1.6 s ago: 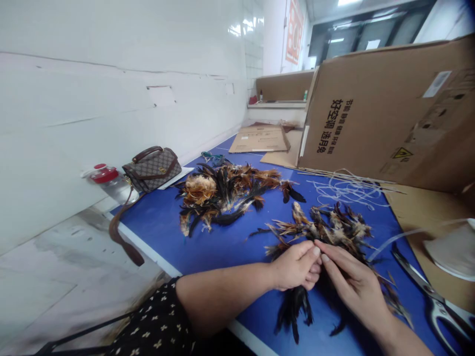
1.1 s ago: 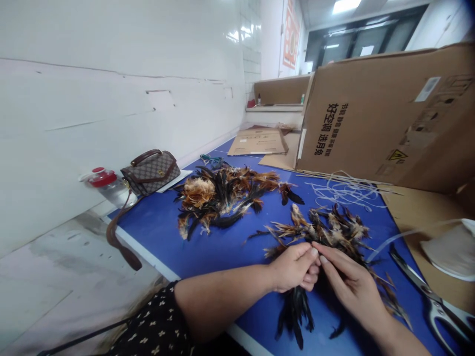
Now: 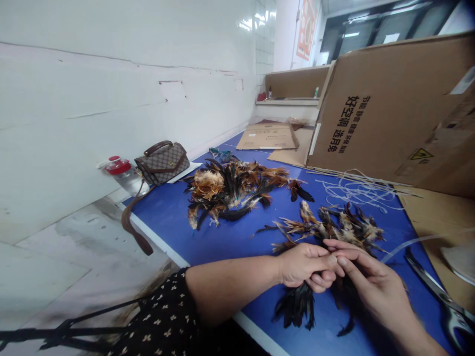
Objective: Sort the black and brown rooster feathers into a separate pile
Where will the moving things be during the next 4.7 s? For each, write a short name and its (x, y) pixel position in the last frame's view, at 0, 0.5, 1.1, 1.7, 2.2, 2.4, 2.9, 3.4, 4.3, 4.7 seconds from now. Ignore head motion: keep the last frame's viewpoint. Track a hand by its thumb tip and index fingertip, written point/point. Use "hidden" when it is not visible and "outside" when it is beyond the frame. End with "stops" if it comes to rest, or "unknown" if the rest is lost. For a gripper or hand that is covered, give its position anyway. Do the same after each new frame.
bundle of black and brown feathers: (303, 295) (304, 289) (306, 282) (305, 285) (307, 286) (309, 284) (304, 260) (310, 277) (299, 274) (306, 266)
translucent white string: (412, 241) (412, 241) (412, 241) (412, 241) (412, 241) (412, 241) (418, 247) (388, 249) (245, 238) (291, 228)
left hand: (345, 261)/(338, 274) (341, 254)/(333, 264) (336, 245)/(331, 254) (339, 250)/(333, 260) (337, 249)/(330, 259) (331, 241)/(325, 251) (311, 219)/(311, 229) (327, 237)/(321, 247) (322, 231)/(315, 242) unknown
right hand: (338, 258)/(332, 255) (337, 256)/(330, 244) (338, 257)/(333, 236) (341, 258)/(331, 239) (365, 254)/(351, 240) (395, 260)/(384, 257) (392, 254)/(390, 257) (392, 249)/(386, 246) (305, 237)/(295, 213) (333, 225)/(336, 204)

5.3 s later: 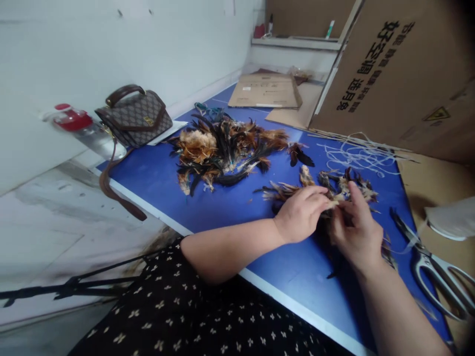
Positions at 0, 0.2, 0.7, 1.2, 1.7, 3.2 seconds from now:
bundle of black and brown feathers: (324, 216) (321, 217) (310, 206) (307, 223) (306, 223) (325, 230)
translucent white string: (334, 203) (463, 253) (390, 206) outside outside hidden
left hand: (327, 202)/(335, 211) (325, 205)/(328, 215) (319, 192)/(320, 200) (326, 203)/(320, 210) (327, 200)/(323, 206) (337, 227)/(331, 233)
right hand: (335, 208)/(351, 182) (330, 212)/(341, 186) (342, 209)/(339, 195) (332, 214)/(342, 190) (335, 212)/(336, 192) (339, 218)/(337, 227)

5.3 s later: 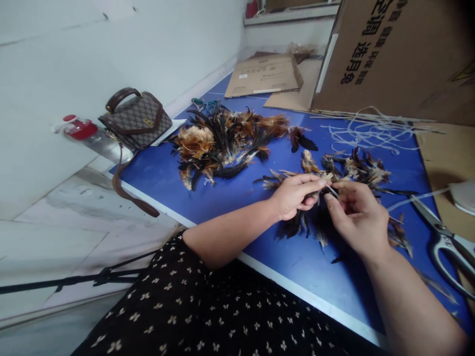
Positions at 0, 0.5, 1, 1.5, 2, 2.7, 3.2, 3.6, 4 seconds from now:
bundle of black and brown feathers: (301, 216) (299, 215) (298, 217) (299, 216) (294, 224) (291, 238) (290, 225) (290, 225) (293, 222)
translucent white string: (405, 202) (399, 205) (396, 200) (402, 199) (404, 196) (413, 192) (412, 190) (405, 193) (397, 194)
left hand: (331, 180)/(329, 185) (324, 179)/(320, 174) (324, 181)/(323, 174) (326, 180)/(321, 174) (331, 194)/(324, 201) (342, 218)/(328, 227) (331, 192)/(323, 204) (334, 193)/(325, 205) (335, 196)/(323, 202)
right hand: (328, 196)/(333, 186) (320, 201)/(319, 206) (319, 200)/(317, 198) (330, 198)/(332, 203) (337, 196)/(338, 199) (348, 195)/(340, 191) (343, 202)/(346, 201) (339, 200)/(335, 198) (331, 208)/(329, 210)

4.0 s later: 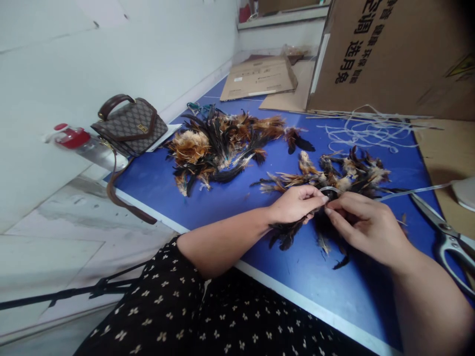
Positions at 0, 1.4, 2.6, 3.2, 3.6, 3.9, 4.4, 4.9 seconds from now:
bundle of black and brown feathers: (292, 226) (302, 231) (300, 227) (304, 226) (323, 232) (317, 228) (293, 236) (291, 237)
translucent white string: (397, 195) (391, 187) (392, 188) (380, 181) (376, 193) (361, 181) (380, 195) (373, 194)
left hand: (333, 198)/(322, 205) (333, 199)/(327, 200) (321, 189)/(314, 192) (323, 181)/(320, 190) (327, 191)/(319, 201) (312, 180)/(307, 191) (329, 200)/(320, 206) (325, 196)/(316, 208)
right hand: (330, 211)/(327, 213) (332, 200)/(326, 199) (330, 198)/(333, 192) (328, 198)/(337, 212) (329, 194)/(334, 213) (326, 199)/(323, 202) (337, 195)/(336, 211) (319, 202)/(325, 221)

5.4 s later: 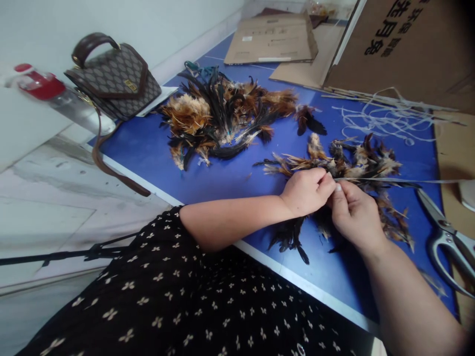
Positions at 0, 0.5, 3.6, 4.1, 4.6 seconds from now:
bundle of black and brown feathers: (292, 226) (292, 225) (291, 216) (293, 220) (299, 228)
translucent white string: (390, 181) (389, 182) (391, 189) stops
large metal scissors: (445, 227) (445, 227) hidden hidden (368, 233)
left hand: (333, 177)/(319, 188) (336, 176)/(323, 189) (352, 201)/(353, 209) (341, 196)/(350, 198) (335, 195)/(345, 189)

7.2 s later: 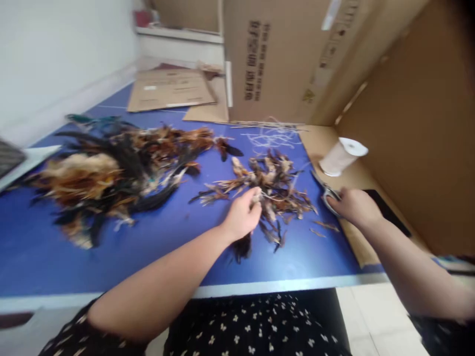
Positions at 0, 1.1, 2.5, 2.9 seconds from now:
bundle of black and brown feathers: (245, 235) (199, 178) hidden hidden
left hand: (265, 204)/(263, 189) (211, 146)/(193, 133) (210, 175)/(212, 168) (235, 168)/(235, 166)

